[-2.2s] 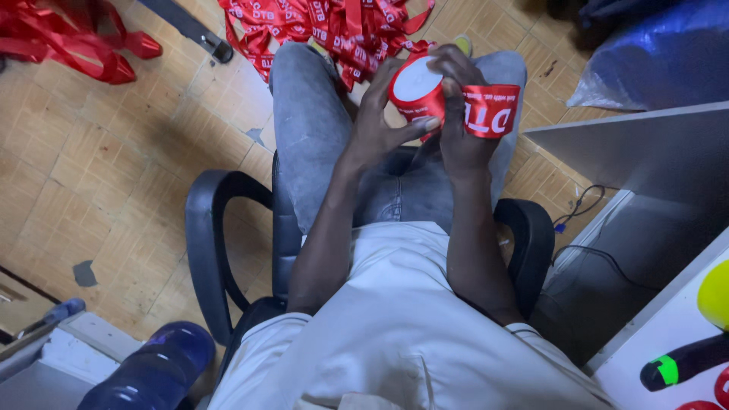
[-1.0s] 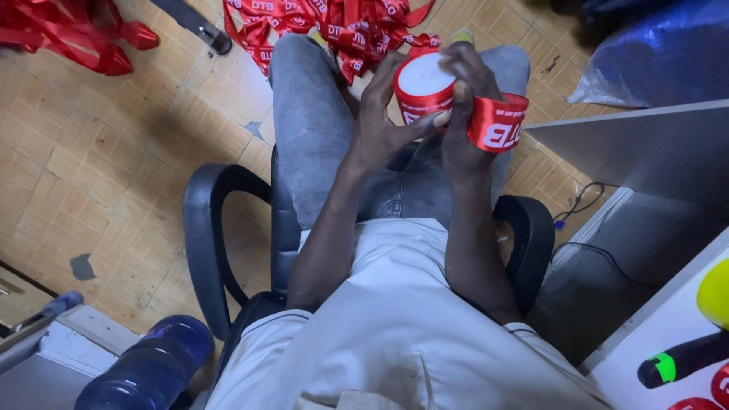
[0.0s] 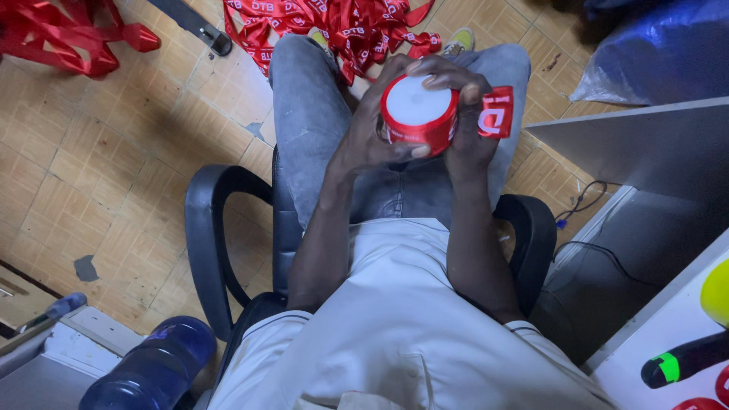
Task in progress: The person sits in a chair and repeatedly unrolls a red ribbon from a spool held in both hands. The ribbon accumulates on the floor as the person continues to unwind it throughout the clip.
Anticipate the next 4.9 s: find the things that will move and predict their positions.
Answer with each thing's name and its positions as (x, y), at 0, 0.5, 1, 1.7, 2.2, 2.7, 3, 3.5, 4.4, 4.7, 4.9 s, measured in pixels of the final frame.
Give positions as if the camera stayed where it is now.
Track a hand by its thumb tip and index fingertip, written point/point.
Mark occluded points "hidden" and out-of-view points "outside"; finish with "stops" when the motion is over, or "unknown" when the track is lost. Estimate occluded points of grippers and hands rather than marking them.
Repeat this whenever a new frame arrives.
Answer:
red printed ribbon spool with white core: (419, 112) (415, 115) (419, 110) (422, 110) (419, 114) (416, 113) (432, 89) (406, 89) (419, 108) (404, 88) (393, 78)
left hand: (430, 149)/(427, 74) (427, 147)/(419, 66) (435, 138)/(422, 70) (424, 137)/(427, 73) (425, 142)/(424, 73) (434, 140)/(425, 69) (449, 124)/(428, 57) (432, 114)/(408, 54) (413, 132)/(429, 65) (412, 111)/(411, 66) (412, 99)/(392, 56)
right hand: (470, 94)/(434, 84) (464, 85)/(428, 79) (466, 85)/(439, 75) (468, 73)/(442, 67) (463, 82)/(428, 77) (461, 80)/(430, 75) (472, 81)/(453, 64) (442, 96)/(424, 62) (463, 78)/(436, 72) (463, 83)/(450, 58) (435, 106)/(454, 78)

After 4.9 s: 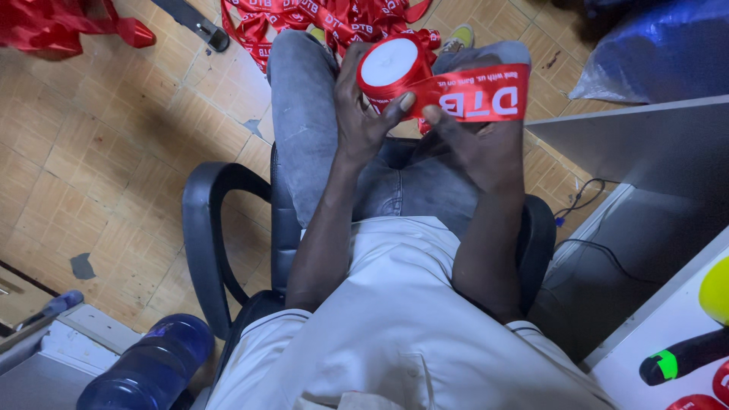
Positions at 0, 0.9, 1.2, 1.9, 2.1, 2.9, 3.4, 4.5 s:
red printed ribbon spool with white core: (394, 74) (384, 63) (388, 67) (405, 81) (409, 86) (413, 93) (414, 113) (414, 108)
left hand: (413, 95)/(393, 52) (408, 86)/(368, 40) (414, 91)/(375, 41) (423, 100)/(398, 51) (421, 112)/(411, 56) (426, 109)/(421, 57) (414, 134)/(419, 59) (412, 138)/(423, 73)
right hand: (437, 103)/(456, 74) (398, 119)/(416, 76) (397, 118)/(402, 78) (447, 86)/(436, 52) (447, 87)/(440, 56) (453, 96)/(448, 72) (454, 83)/(432, 72) (450, 85)/(434, 76)

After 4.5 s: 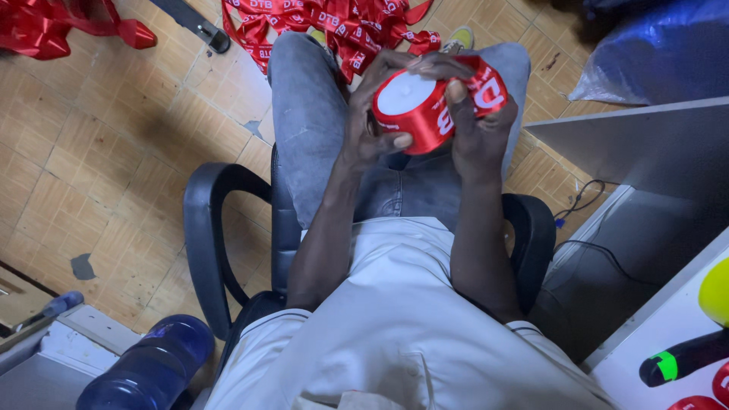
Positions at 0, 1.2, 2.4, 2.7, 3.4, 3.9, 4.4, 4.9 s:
red printed ribbon spool with white core: (412, 108) (414, 106) (426, 90) (407, 92) (412, 90) (415, 98) (410, 104) (412, 105)
left hand: (410, 138)/(422, 74) (430, 135)/(422, 68) (432, 125)/(426, 60) (431, 116)/(409, 54) (422, 121)/(413, 54) (427, 126)/(419, 58) (417, 138)/(413, 64) (422, 137)/(411, 70)
right hand: (448, 86)/(432, 77) (453, 89)/(438, 76) (458, 80)/(448, 70) (440, 93)/(432, 73) (444, 86)/(430, 70) (451, 87)/(436, 69) (452, 89)/(444, 68) (441, 90)/(425, 72)

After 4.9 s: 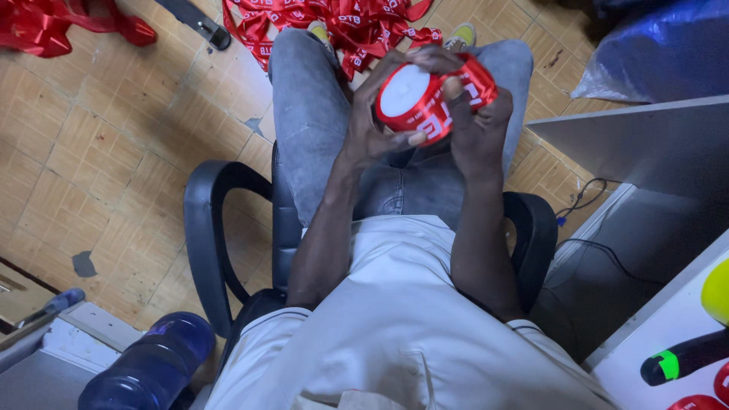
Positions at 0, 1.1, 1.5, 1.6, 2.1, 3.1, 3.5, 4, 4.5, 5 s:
red printed ribbon spool with white core: (415, 102) (412, 95) (427, 95) (423, 89) (425, 97) (414, 112) (414, 94) (416, 95) (417, 91) (404, 83)
left hand: (424, 135)/(414, 67) (428, 124)/(419, 64) (428, 126)/(432, 66) (435, 113)/(429, 63) (425, 125)/(430, 68) (421, 137)/(420, 71) (431, 116)/(422, 61) (435, 115)/(423, 63) (435, 114)/(423, 63) (420, 105)/(406, 60)
right hand: (444, 88)/(428, 70) (445, 89)/(454, 69) (461, 77)/(444, 69) (453, 81)/(452, 69) (459, 78)/(443, 66) (450, 84)/(434, 73) (448, 84)/(472, 67) (452, 83)/(434, 66) (460, 77)/(444, 66) (454, 68)/(447, 54)

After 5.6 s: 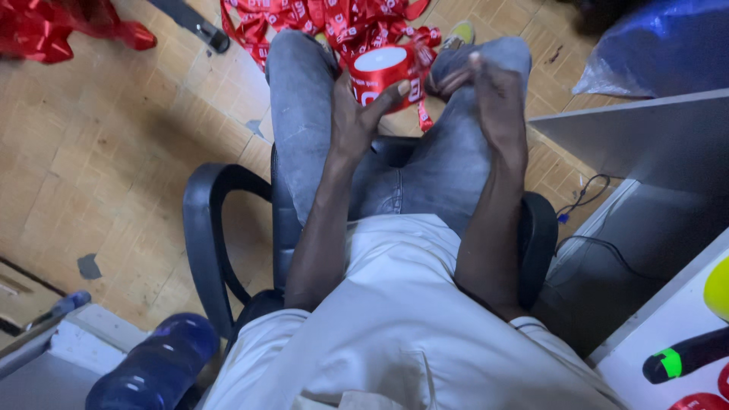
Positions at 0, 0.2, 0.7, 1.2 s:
red printed ribbon spool with white core: (383, 76) (381, 74) (392, 77) (401, 91)
left hand: (405, 88)/(390, 60) (404, 84)/(383, 53) (419, 93)/(390, 48) (412, 113)/(397, 55)
right hand: (464, 63)/(455, 77) (404, 120)/(380, 123) (427, 76)/(418, 35) (436, 73)/(420, 53)

